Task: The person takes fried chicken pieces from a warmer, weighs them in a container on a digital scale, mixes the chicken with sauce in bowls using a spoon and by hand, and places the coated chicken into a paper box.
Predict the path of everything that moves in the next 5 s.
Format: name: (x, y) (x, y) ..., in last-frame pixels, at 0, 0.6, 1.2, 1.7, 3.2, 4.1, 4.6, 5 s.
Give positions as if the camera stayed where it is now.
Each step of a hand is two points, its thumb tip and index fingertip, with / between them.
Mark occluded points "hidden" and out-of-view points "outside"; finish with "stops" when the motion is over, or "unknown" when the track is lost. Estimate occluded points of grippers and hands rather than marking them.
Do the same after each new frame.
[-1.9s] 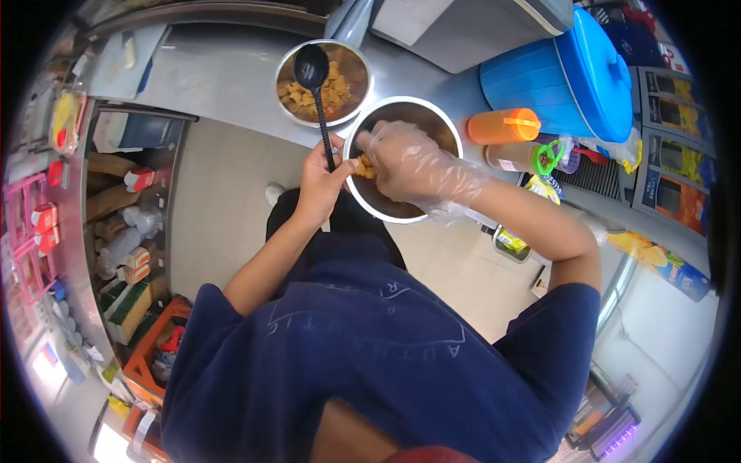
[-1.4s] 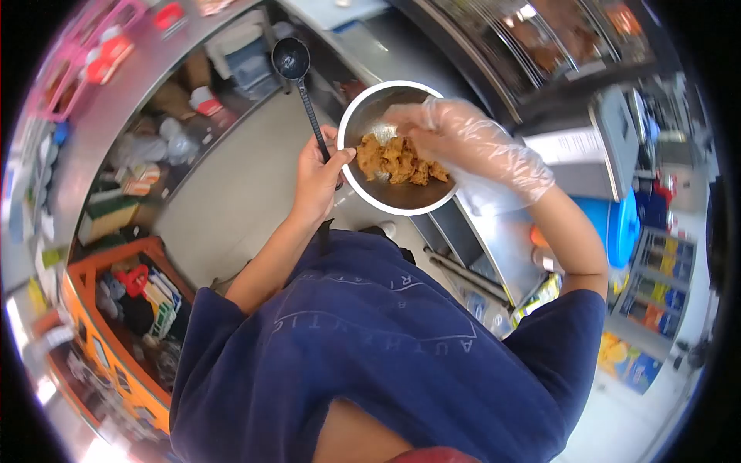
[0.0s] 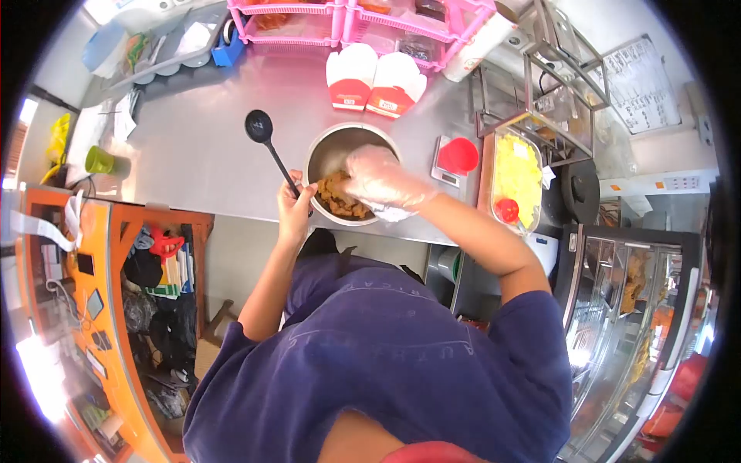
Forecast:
steel mixing bowl: (353, 174) (345, 151) (345, 151) (346, 151) (347, 139) (332, 128) stops
black plastic ladle: (276, 155) (262, 121) (308, 45) (295, 127) (298, 113) (277, 113) (279, 113) (284, 111)
red and white paper box: (351, 79) (351, 79) (342, 77) (335, 76) stops
handful of fried chicken pieces: (340, 197) (336, 168) (336, 168) (331, 162) (347, 154) (337, 69) (331, 75) (331, 75)
handful of fried chicken pieces: hidden hidden hidden hidden hidden (327, 118) (327, 118) (320, 136)
left hand: (314, 182)/(307, 180) (293, 131)/(281, 141) (314, 62)/(309, 69) (312, 145)/(309, 158) (318, 131)/(315, 148) (298, 124)/(294, 140) (300, 124)/(295, 140) (305, 123)/(301, 139)
right hand: (346, 187)/(360, 178) (342, 152)/(357, 152) (355, 142)/(362, 147) (324, 170)/(343, 166) (343, 139)/(336, 140) (328, 60)/(329, 60) (336, 61)/(336, 63) (312, 140)/(321, 140)

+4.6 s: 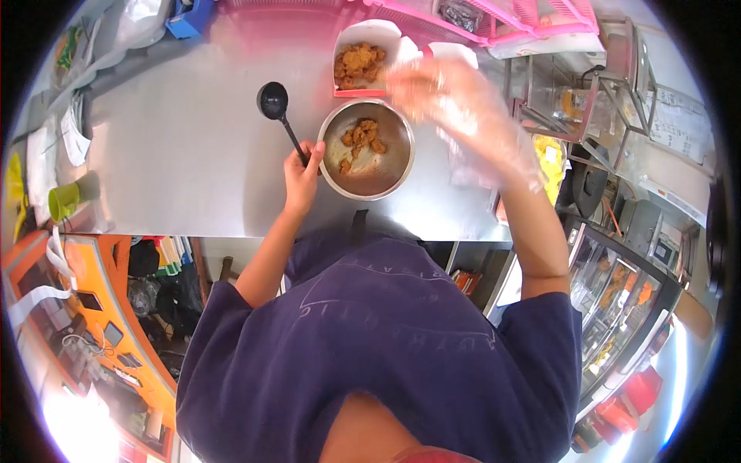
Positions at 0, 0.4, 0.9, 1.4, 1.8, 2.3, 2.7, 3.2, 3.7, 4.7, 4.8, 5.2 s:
steel mixing bowl: (366, 148) (371, 149) (382, 154) (366, 153) (363, 152) (364, 153) (364, 154) (415, 241) (433, 391) (446, 409) stops
black plastic ladle: (287, 125) (295, 125) (311, 121) (292, 125) (293, 126) (295, 121) (293, 121) (376, 185) (459, 369) (460, 401) (459, 407) (448, 410)
handful of fried chicken pieces: (362, 140) (344, 148) (369, 174) (434, 80) hidden hidden hidden hidden hidden hidden hidden hidden
left hand: (321, 143)/(316, 163) (329, 144)/(324, 164) (344, 145)/(336, 165) (320, 148)/(316, 165) (316, 148)/(313, 165) (318, 144)/(314, 157) (326, 151)/(312, 161) (388, 229)/(371, 233) (441, 382)/(438, 379) (452, 405)/(453, 400) (453, 409)/(455, 406) (456, 408)/(459, 404)
right hand: (399, 94)/(391, 83) (336, 158)/(344, 150) (369, 167)/(353, 159) (428, 61)/(403, 64) (379, 60)/(373, 51) (374, 43)/(366, 41) (425, 44)/(406, 39) (477, 267)/(457, 246) (448, 410)/(441, 402) (443, 442)/(447, 434) (441, 442)/(447, 435) (437, 438)/(444, 433)

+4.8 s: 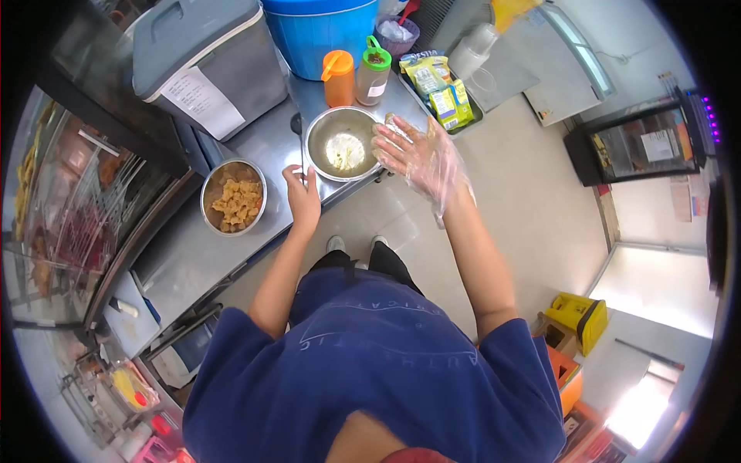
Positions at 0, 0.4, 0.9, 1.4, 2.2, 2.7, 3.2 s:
steel mixing bowl: (345, 144) (345, 144) (359, 154) (382, 216) hidden hidden hidden
black plastic ladle: (301, 144) (330, 159) (356, 174) (381, 230) hidden hidden hidden
left hand: (310, 168)/(301, 169) (304, 158)/(294, 156) (333, 170)/(331, 170) (360, 228)/(359, 228) (364, 228)/(363, 233) (217, 227)/(210, 221) (226, 229)/(215, 221)
right hand: (429, 118)/(392, 120) (435, 115)/(399, 115) (504, 146)/(450, 134) (513, 170)/(472, 159) (422, 160)/(376, 167) (221, 228)/(203, 209) (225, 208)/(219, 188)

